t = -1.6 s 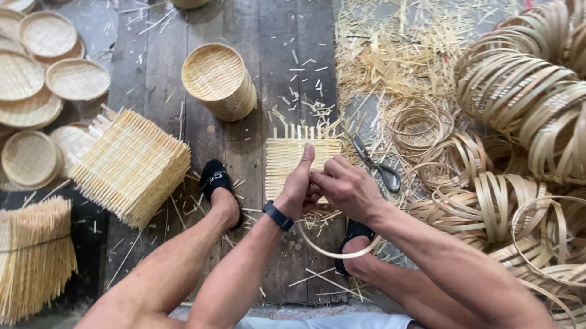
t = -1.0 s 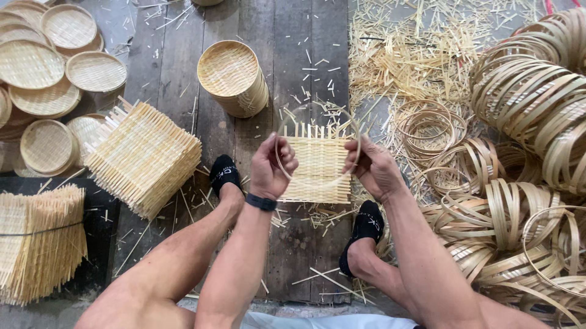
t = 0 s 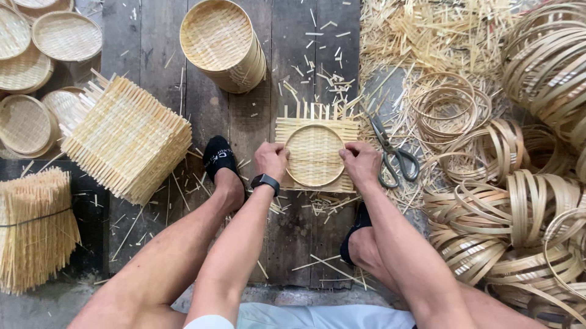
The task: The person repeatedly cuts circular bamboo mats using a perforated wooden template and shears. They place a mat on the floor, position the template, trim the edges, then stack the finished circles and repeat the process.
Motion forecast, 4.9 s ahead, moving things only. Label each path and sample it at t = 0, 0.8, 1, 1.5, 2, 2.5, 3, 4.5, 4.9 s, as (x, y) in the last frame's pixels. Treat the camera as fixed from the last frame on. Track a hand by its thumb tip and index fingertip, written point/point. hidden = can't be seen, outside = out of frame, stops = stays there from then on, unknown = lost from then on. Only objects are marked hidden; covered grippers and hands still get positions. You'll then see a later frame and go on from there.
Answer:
thin bamboo hoop: (315, 155) (315, 154) (316, 154) (317, 159) (324, 164) (324, 164) (317, 167) (311, 155) (314, 157)
woven bamboo mat: (316, 154) (316, 154) (316, 154) (316, 154) (326, 147) (328, 146) (316, 153) (324, 140) (327, 146)
large metal shears: (391, 153) (391, 153) (391, 153) (391, 153) (391, 153) (391, 153) (391, 153) (380, 169) (386, 165)
left hand: (286, 151)/(284, 146) (287, 151)/(281, 144) (288, 151)/(282, 144) (289, 154)/(284, 150) (317, 136)/(317, 132) (318, 136)/(317, 130) (314, 135)/(314, 136) (327, 171)/(309, 130) (324, 183)/(316, 134)
right hand: (342, 151)/(348, 145) (342, 149)/(348, 144) (343, 150)/(348, 145) (341, 156)/(347, 147) (300, 195)/(301, 160) (300, 187)/(300, 158) (320, 136)/(319, 129) (377, 186)/(384, 176) (369, 174)/(370, 178)

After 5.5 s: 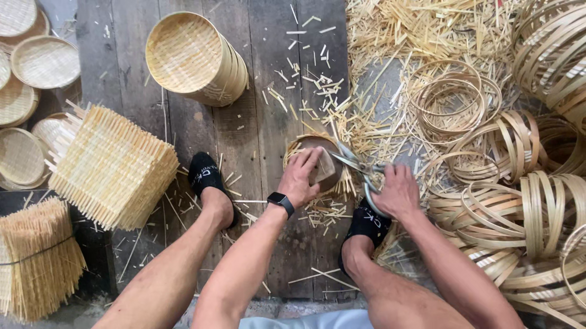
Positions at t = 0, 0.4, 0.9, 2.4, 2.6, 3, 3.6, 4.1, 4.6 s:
left hand: (317, 185)/(319, 148) (311, 186)/(326, 153) (326, 181)/(313, 150) (323, 184)/(308, 144) (321, 188)/(321, 149) (319, 189)/(332, 157) (328, 184)/(309, 145) (334, 186)/(327, 149) (320, 190)/(335, 159)
right hand: (363, 184)/(386, 170) (374, 172)/(390, 164) (373, 178)/(391, 165) (380, 168)/(390, 164) (376, 172)/(388, 164) (368, 171)/(383, 166) (374, 172)/(387, 165) (374, 176)/(389, 163) (372, 180)/(386, 166)

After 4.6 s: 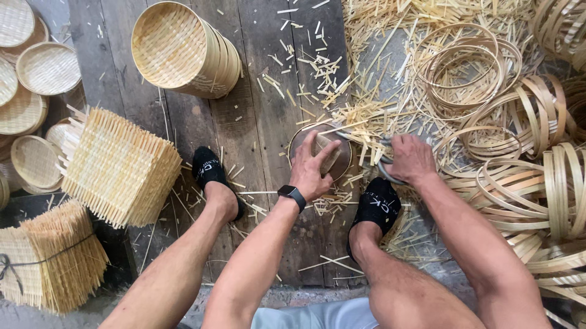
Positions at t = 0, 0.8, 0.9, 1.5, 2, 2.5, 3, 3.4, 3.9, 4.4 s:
thin bamboo hoop: (320, 154) (322, 156) (326, 158) (329, 160) (329, 163) (324, 161) (326, 150) (325, 151) (297, 151) (263, 72)
woven bamboo mat: hidden hidden hidden hidden hidden hidden (324, 146) (324, 147) (297, 151) (263, 72)
round perforated wooden template: (321, 154) (322, 158) (326, 161) (328, 162) (327, 163) (324, 160) (335, 157) (336, 158) (365, 174) (366, 171)
large metal shears: (377, 148) (397, 134) stops
left hand: (326, 176)/(339, 143) (302, 125)/(300, 125) (317, 129)/(315, 126) (307, 131)/(302, 127) (302, 152)/(299, 152) (308, 168)/(313, 167) (317, 143)/(317, 134) (310, 156)/(313, 145) (290, 141)/(276, 132) (258, 126)/(267, 108)
right hand: (382, 162)/(396, 147) (389, 151)/(401, 133) (360, 155)/(365, 148) (353, 160)/(363, 154) (356, 160)/(356, 159) (349, 173)/(347, 176) (322, 183)/(354, 150) (323, 182)/(354, 149) (386, 185)/(368, 169) (384, 181)/(365, 171)

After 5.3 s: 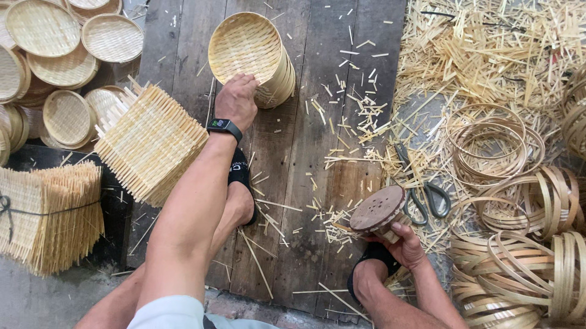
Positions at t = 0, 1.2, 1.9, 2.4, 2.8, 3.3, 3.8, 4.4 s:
round perforated wooden template: (379, 211) (343, 178) (343, 178) (343, 178) (343, 178) (343, 178) hidden hidden
woven bamboo mat: hidden (150, 125) (166, 134) (165, 137) (166, 137) (117, 128) (321, 165) (338, 180)
woven bamboo mat: hidden hidden (202, 141) (200, 143) (201, 144) (161, 157) stops
left hand: (250, 90)/(257, 81) (179, 132)/(181, 138) (204, 182)/(189, 141) (197, 185)/(180, 147) (164, 166)/(158, 167) (74, 145)/(74, 145) (276, 167)/(274, 165) (307, 177)/(300, 164)
right hand: (395, 224)/(378, 212) (368, 204)/(360, 207) (374, 210)/(367, 209) (378, 210)/(371, 208) (380, 210)/(373, 208) (380, 208)/(373, 207) (404, 192)/(385, 185) (367, 193)/(372, 184)

